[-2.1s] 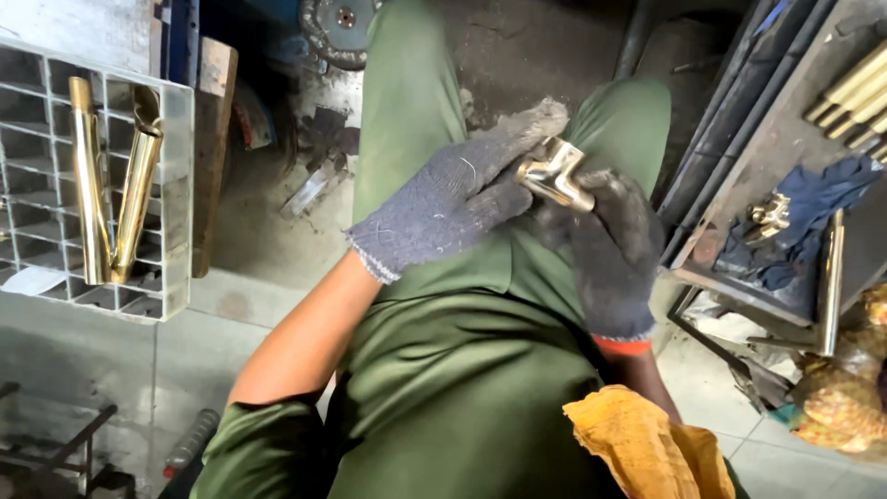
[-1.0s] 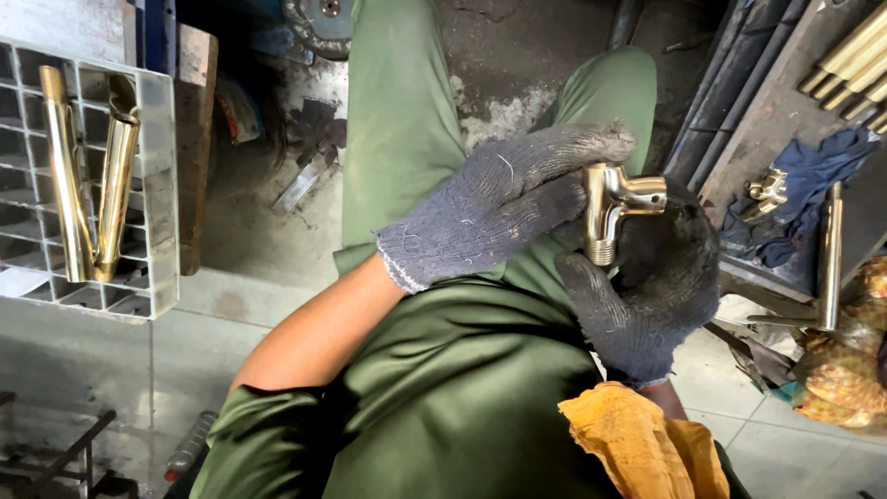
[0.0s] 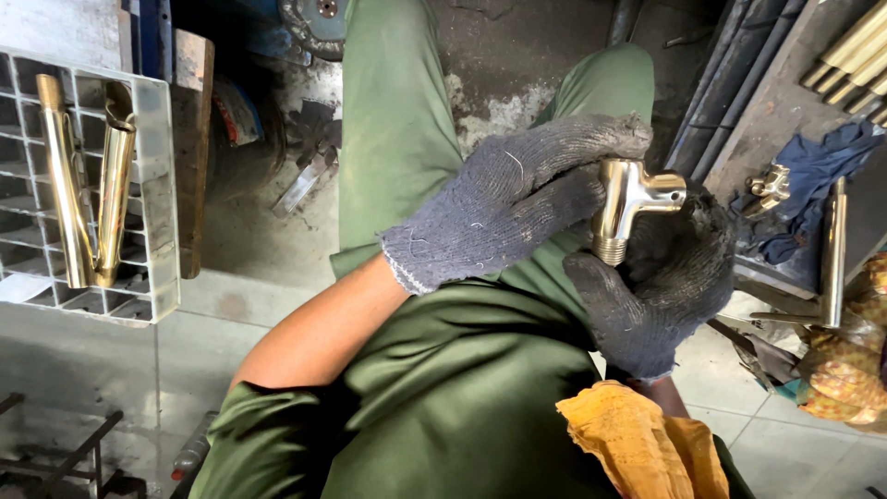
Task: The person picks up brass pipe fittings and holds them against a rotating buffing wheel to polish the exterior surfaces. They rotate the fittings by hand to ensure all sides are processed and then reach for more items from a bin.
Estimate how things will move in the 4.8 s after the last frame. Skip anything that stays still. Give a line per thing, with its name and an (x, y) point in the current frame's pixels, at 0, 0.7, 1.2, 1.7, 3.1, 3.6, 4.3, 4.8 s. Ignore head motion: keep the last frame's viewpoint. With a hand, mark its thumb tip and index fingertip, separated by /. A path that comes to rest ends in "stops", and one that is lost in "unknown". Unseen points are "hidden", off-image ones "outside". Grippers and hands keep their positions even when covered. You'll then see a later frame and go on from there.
brass T-shaped pipe fitting: (628, 201) (627, 202) (614, 146) hidden hidden (611, 186) (620, 194) (595, 45)
left hand: (592, 191)/(626, 142) (597, 203)/(622, 149) (563, 152)/(590, 107) unknown
right hand: (576, 259)/(668, 199) (590, 251)/(651, 193) (609, 184)/(636, 162) (615, 28)/(614, 20) (593, 45)/(598, 37) (567, 228)/(629, 213) (577, 241)/(644, 215) (597, 77)/(627, 36)

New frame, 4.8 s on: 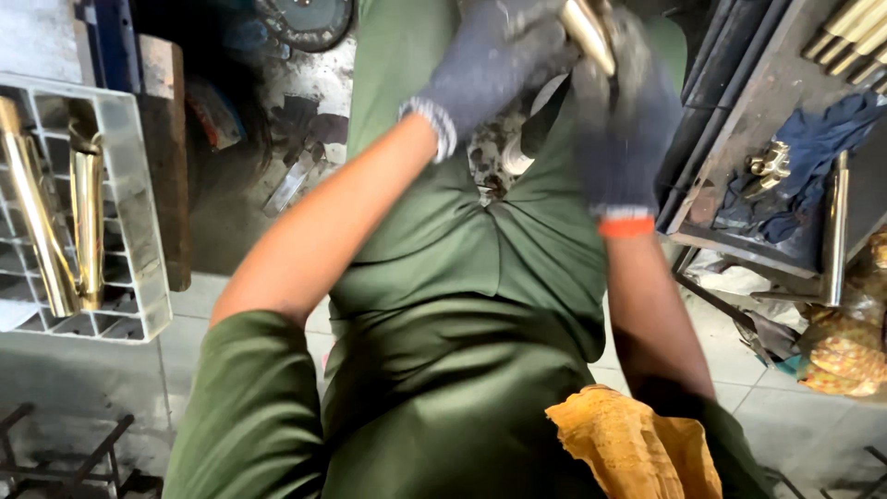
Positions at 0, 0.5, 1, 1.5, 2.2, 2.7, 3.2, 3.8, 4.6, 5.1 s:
brass T-shaped pipe fitting: (588, 30) hidden hidden hidden (601, 189) (603, 207) (604, 199) (614, 195) (583, 132) outside
left hand: (558, 30)/(574, 14) (530, 9)/(529, 17) (526, 32)/(526, 33) (514, 30)/(523, 21) (571, 170)/(606, 142) (580, 183)/(614, 153) (569, 193)/(599, 151) (567, 182)/(599, 156) (536, 121)/(553, 115) outside
right hand: (590, 64)/(621, 22) (593, 35)/(586, 13) (581, 45)/(576, 43) (572, 9)/(564, 25) (546, 231)/(624, 203) (549, 241)/(610, 221) (578, 231)/(635, 218) (599, 243)/(661, 217) (621, 154)/(614, 126) outside

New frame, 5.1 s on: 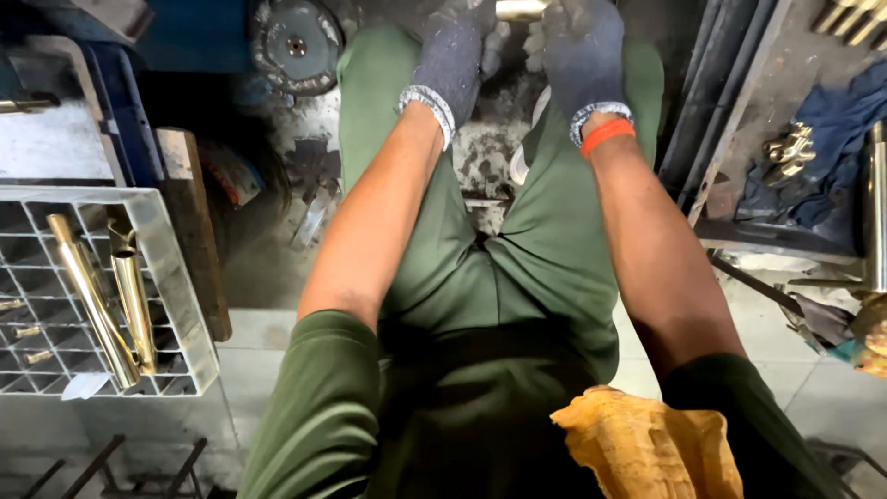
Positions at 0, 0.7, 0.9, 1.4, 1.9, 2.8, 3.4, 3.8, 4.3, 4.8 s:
brass T-shaped pipe fitting: (520, 8) (503, 24) (505, 31) (510, 52) (547, 202) (551, 208) (562, 198) (568, 223) (542, 211) (535, 188)
left hand: (491, 3)/(494, 25) (482, 13)/(481, 30) (479, 20)/(481, 45) (487, 41)/(488, 62) (515, 155)/(528, 152) (517, 174)/(546, 160) (501, 199)/(566, 162) (557, 270)/(548, 164) (530, 238)/(529, 161) (512, 221)/(501, 157)
right hand: (547, 8)/(540, 7) (532, 30)/(533, 35) (532, 32)/(528, 41) (534, 60)/(528, 67) (530, 250)/(563, 224) (529, 252)/(568, 231) (544, 238)/(555, 223) (549, 246)/(580, 214) (561, 239)/(580, 177) (559, 212)/(566, 185)

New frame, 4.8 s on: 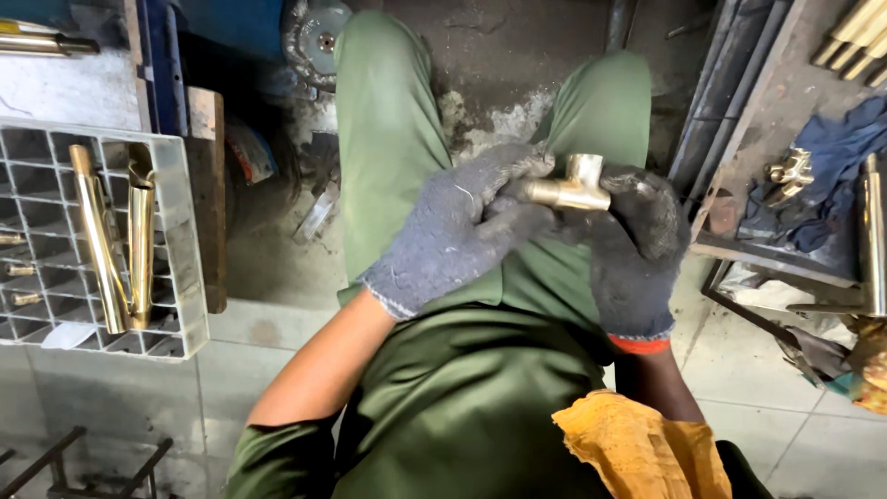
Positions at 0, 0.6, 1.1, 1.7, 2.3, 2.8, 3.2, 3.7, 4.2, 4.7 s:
brass T-shaped pipe fitting: (572, 189) (583, 18) (566, 22) (565, 12) (565, 82) (587, 149) (599, 149) (578, 92) outside (557, 6)
left hand: (546, 222)/(540, 154) (553, 15)/(559, 24) (541, 3)/(544, 26) (538, 7)/outside (527, 93)/(537, 62) (536, 171)/(548, 119) (543, 168)/(557, 115) (540, 87)/(554, 61) outside outside
right hand: (595, 215)/(604, 187) (598, 40)/(608, 7) (574, 36)/(581, 35) (570, 34)/(557, 24) (580, 107)/(596, 72) (595, 174)/(603, 150) (595, 177)/(604, 164) (599, 106)/(605, 81) (587, 7)/(583, 13) (589, 14)/(576, 12)

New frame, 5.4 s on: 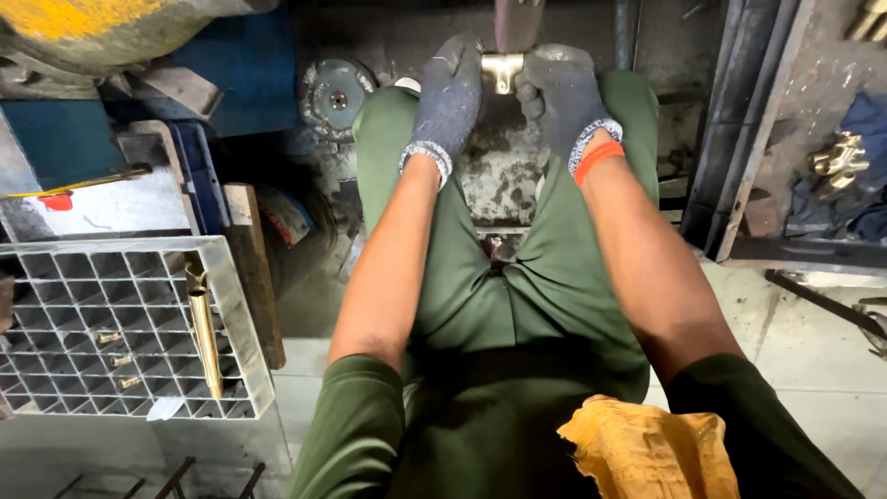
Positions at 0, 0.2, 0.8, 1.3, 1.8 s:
brass T-shaped pipe fitting: (502, 68) (509, 69) (504, 190) (330, 255) (113, 332)
left hand: (474, 51)/(482, 48) (476, 53)/(483, 64) (458, 242)/(440, 204) (333, 281)/(308, 249) (116, 336)/(106, 335)
right hand: (528, 67)/(537, 70) (532, 63)/(530, 68) (532, 126)/(516, 126) (510, 165)/(497, 150) (499, 165)/(498, 171)

